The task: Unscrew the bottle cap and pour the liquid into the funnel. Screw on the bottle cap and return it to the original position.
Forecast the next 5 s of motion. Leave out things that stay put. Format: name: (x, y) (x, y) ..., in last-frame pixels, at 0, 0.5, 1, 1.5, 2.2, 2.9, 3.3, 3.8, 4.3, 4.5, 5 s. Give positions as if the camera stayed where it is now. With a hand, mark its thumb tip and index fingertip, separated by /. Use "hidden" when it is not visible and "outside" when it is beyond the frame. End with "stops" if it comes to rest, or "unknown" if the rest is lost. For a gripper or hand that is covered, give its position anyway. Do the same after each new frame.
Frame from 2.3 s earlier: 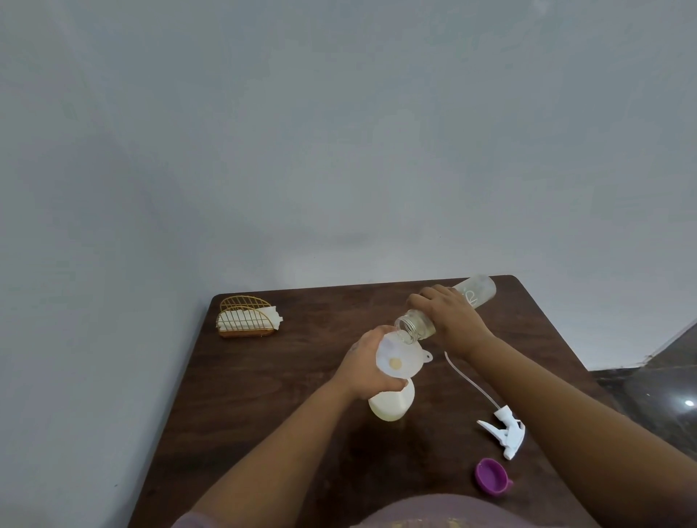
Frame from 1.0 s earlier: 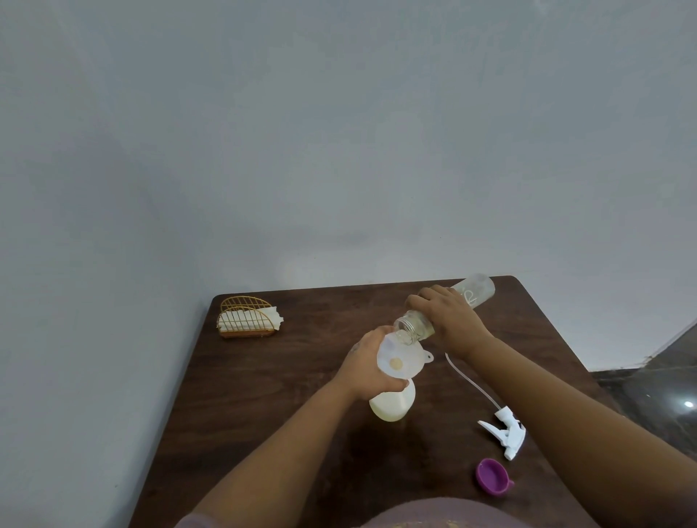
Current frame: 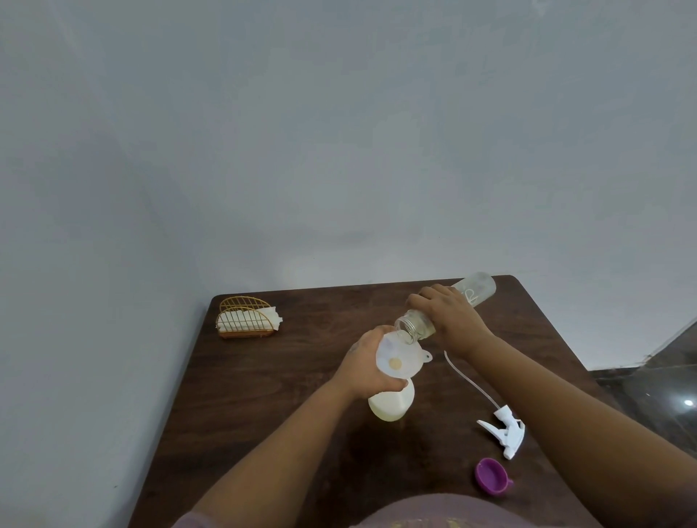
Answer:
clear tall bottle: (455, 299) (433, 316) (455, 344) (455, 403) (345, 446) (346, 445) (346, 445) (345, 452) (345, 451) (345, 448) (342, 464)
purple bottle cap: (491, 476) (491, 476) (491, 476) (491, 476) (491, 476) (490, 471) (430, 465) (380, 404) (362, 404) (342, 422) (336, 423)
left hand: (407, 379)/(393, 329) (412, 383)/(392, 329) (409, 387)/(389, 324) (390, 385)/(363, 348) (355, 467)/(349, 420) (355, 479)/(309, 411) (350, 486)/(304, 421) (369, 461)/(330, 393) (365, 444)/(350, 407) (361, 444)/(348, 399) (356, 457)/(355, 412)
right hand: (422, 331)/(413, 311) (413, 332)/(416, 310) (441, 344)/(447, 315) (433, 395)/(458, 367) (345, 471)/(382, 413) (481, 500)/(474, 482) (410, 485)/(422, 447) (386, 392)/(372, 385) (344, 422)/(343, 382) (341, 439)/(321, 406) (327, 428)/(347, 399)

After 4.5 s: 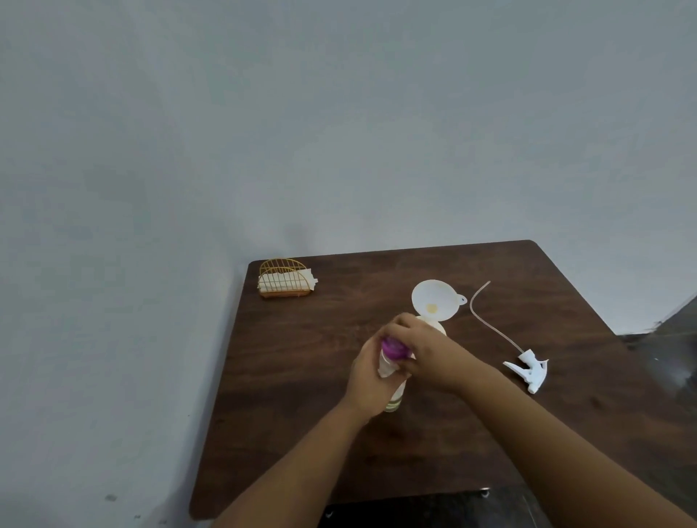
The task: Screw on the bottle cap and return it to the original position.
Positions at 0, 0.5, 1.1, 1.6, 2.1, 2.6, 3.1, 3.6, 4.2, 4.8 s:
clear tall bottle: (392, 377) (391, 388) (391, 388) (391, 389) (391, 397) (391, 395) (390, 381) (390, 398) (389, 398) (388, 393)
purple bottle cap: (395, 347) (389, 350) (380, 353) (393, 344) (390, 345) (388, 345) (385, 346) hidden hidden (385, 346)
left hand: (409, 369)/(394, 334) (405, 380)/(403, 343) (412, 375)/(404, 345) (408, 374)/(403, 345) (398, 380)/(393, 342) (400, 378)/(394, 343) (406, 372)/(392, 331) (396, 376)/(391, 339) (405, 377)/(399, 339) (403, 378)/(398, 347)
right hand: (395, 361)/(376, 335) (382, 353)/(397, 331) (378, 352)/(373, 337) (381, 348)/(414, 369) (385, 337)/(390, 341) (375, 342)/(383, 342) (376, 327)/(408, 349) (371, 331)/(388, 339) (383, 337)/(394, 338) (375, 341)/(391, 341)

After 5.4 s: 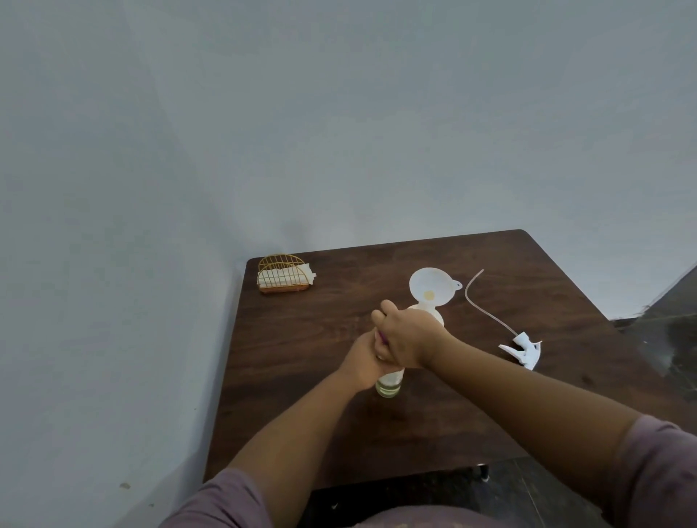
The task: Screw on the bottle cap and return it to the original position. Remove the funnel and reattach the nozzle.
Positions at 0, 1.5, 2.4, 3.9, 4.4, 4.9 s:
clear tall bottle: (389, 378) (389, 367) (358, 267) (338, 253) (338, 247) (335, 244)
purple bottle cap: (383, 337) (392, 332) (355, 222) (332, 213) (335, 210) (338, 210)
left hand: (395, 359)/(394, 344) (398, 368)/(391, 340) (373, 250)/(359, 241) (341, 230)/(331, 217) (339, 229)/(311, 206) (380, 227)/(355, 214)
right hand: (374, 332)/(386, 324) (386, 360)/(385, 319) (350, 238)/(348, 214) (326, 218)/(335, 211) (330, 223)/(335, 192) (377, 215)/(384, 188)

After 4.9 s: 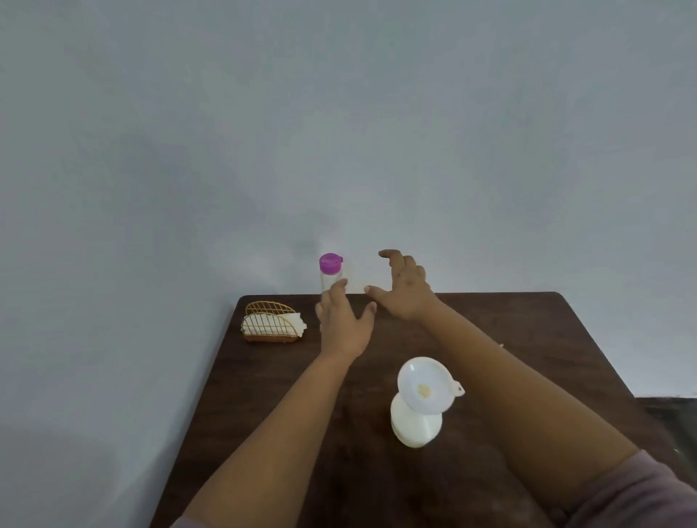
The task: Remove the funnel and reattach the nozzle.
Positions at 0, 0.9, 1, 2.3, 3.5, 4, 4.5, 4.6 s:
white plastic funnel: (426, 385) (425, 373) (430, 371) (434, 369) (438, 365) (426, 336) (392, 307) (402, 303)
left hand: (371, 301)/(345, 280) (442, 413)/(414, 371) (435, 408)/(422, 382) (433, 404)/(423, 380) (432, 405)/(424, 383) (399, 331)/(402, 333) (378, 310)/(376, 291) (390, 308)/(392, 287)
right hand: (367, 287)/(382, 253) (447, 361)/(443, 357) (449, 358)/(446, 354) (455, 359)/(449, 352) (459, 360)/(453, 354) (445, 330)/(442, 333) (417, 299)/(409, 326) (415, 299)/(410, 315)

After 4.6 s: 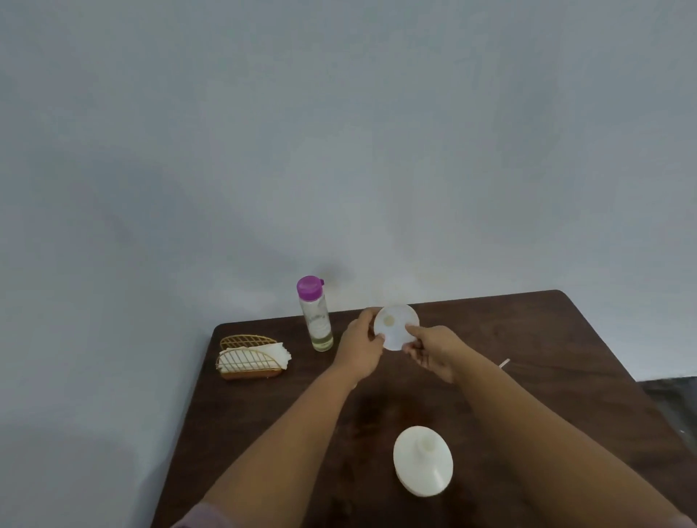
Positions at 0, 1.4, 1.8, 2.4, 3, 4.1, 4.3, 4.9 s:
white plastic funnel: (395, 327) (380, 333) stops
white spray nozzle with tube: hidden hidden hidden (578, 510) outside outside outside hidden
left hand: (383, 334)/(382, 309) (380, 350)/(361, 310) (383, 368)/(349, 333) (431, 502)/(392, 445) outside/(375, 471) (435, 447)/(428, 426) (451, 475)/(420, 419) (437, 459)/(422, 428)
right hand: (410, 321)/(406, 340) (403, 323)/(402, 318) (422, 351)/(420, 342) (546, 514)/(570, 484) outside/(556, 499) outside outside (444, 432)/(438, 422)

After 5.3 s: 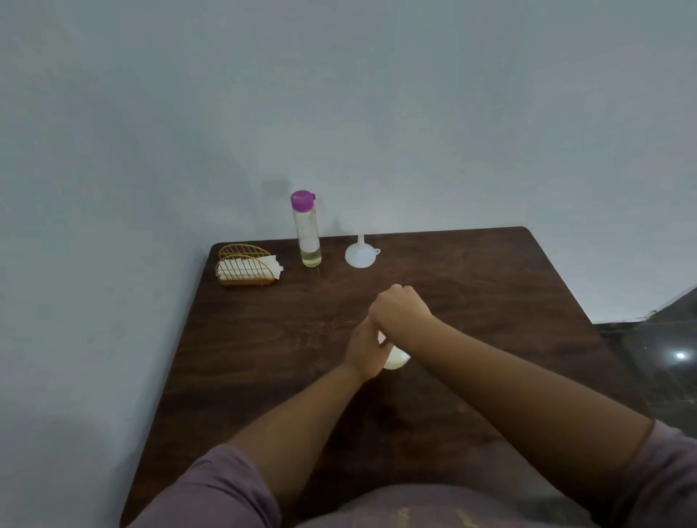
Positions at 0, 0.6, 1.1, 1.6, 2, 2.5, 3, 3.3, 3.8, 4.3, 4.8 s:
white spray nozzle with tube: hidden (417, 319) (399, 314) (393, 314) (397, 312) (396, 318) (395, 322) (392, 326) (393, 323) (387, 320) (387, 320)
left hand: (388, 337)/(388, 322) (401, 327)/(394, 314) (403, 327)/(394, 315) (399, 328)/(389, 324) (401, 330)/(392, 327) (397, 330)/(393, 312) (392, 343)/(393, 329) (395, 340)/(394, 322) (394, 345)/(394, 322) (393, 344)/(389, 327) (388, 346)/(391, 330)
right hand: (390, 318)/(387, 316) (415, 322)/(411, 338) (390, 329)/(391, 317) (388, 293)/(400, 312) (396, 323)/(391, 307) (411, 331)/(400, 303) (371, 338)/(403, 327) (389, 336)/(398, 329) (379, 330)/(400, 324) (379, 328)/(392, 317) (383, 330)/(390, 331)

